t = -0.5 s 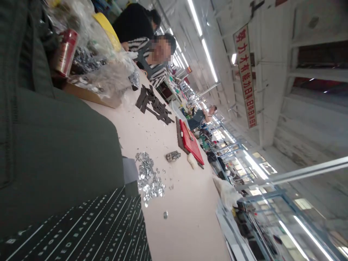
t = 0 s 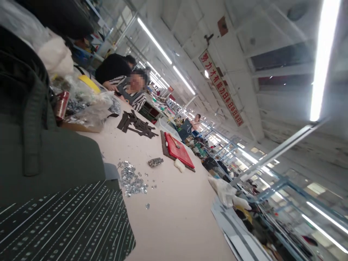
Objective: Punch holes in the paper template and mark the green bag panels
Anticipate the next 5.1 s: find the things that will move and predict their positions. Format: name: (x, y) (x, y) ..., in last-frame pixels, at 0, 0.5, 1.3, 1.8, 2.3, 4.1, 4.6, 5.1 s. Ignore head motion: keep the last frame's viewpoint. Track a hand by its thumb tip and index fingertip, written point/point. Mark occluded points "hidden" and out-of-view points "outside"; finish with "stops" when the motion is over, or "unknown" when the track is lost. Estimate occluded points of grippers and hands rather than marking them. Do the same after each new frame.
green bag panel with strap and striped lining: (60, 196) hidden hidden outside stops

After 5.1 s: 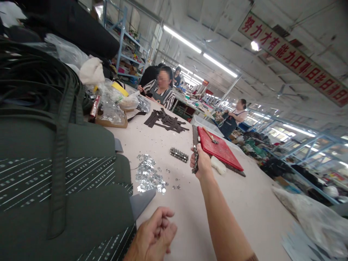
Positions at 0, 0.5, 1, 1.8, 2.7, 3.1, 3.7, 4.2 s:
strip of metal magnetic snaps: (195, 159) (160, 208) (158, 231) (163, 233) (156, 205) (156, 204) (162, 212) outside
left hand: (176, 221)/(174, 217) (153, 205)/(159, 208) (155, 204)/(156, 216) (149, 197)/(153, 199) (161, 201)/(162, 211) (162, 202)/(161, 217) (177, 220)/(173, 210) unknown
right hand: (199, 142)/(193, 151) (160, 200)/(157, 208) (170, 200)/(161, 211) (182, 197)/(175, 207) (193, 151)/(190, 155) (176, 151)/(178, 145) unknown

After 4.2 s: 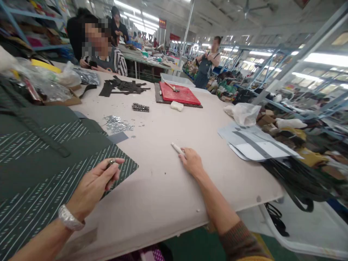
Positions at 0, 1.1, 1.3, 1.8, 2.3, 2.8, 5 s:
green bag panel with strap and striped lining: (49, 178) (49, 178) (49, 178) (49, 178) (49, 178) (9, 228) outside
strip of metal magnetic snaps: (111, 165) hidden hidden hidden outside outside (61, 194)
right hand: (182, 156)/(182, 150) (129, 230)/(109, 230) unknown

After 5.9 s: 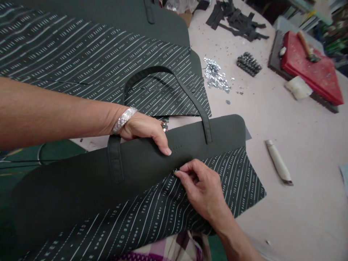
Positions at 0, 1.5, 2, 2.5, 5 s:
green bag panel with strap and striped lining: (141, 185) hidden hidden (148, 137) (155, 135)
strip of metal magnetic snaps: (164, 125) hidden hidden (164, 197) hidden
small metal washer: hidden hidden (229, 101) (250, 114) (174, 142)
right hand: (180, 172)/(182, 177) (243, 111)/(238, 108) (228, 102)/(229, 100) (249, 115)/(239, 119) (212, 130)/(211, 129)

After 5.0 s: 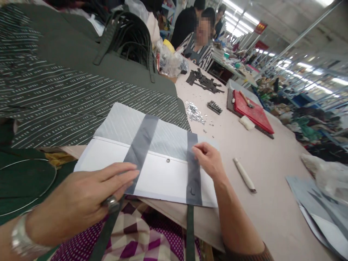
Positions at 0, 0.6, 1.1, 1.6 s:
green bag panel with strap and striped lining: (152, 156) (155, 154) (148, 153) (144, 154)
white-handled hand tool: (245, 175) (247, 164) (191, 161) (184, 159)
right hand: (196, 150)/(195, 150) (244, 162)/(246, 162) (212, 146)/(208, 158) (203, 145)/(201, 156)

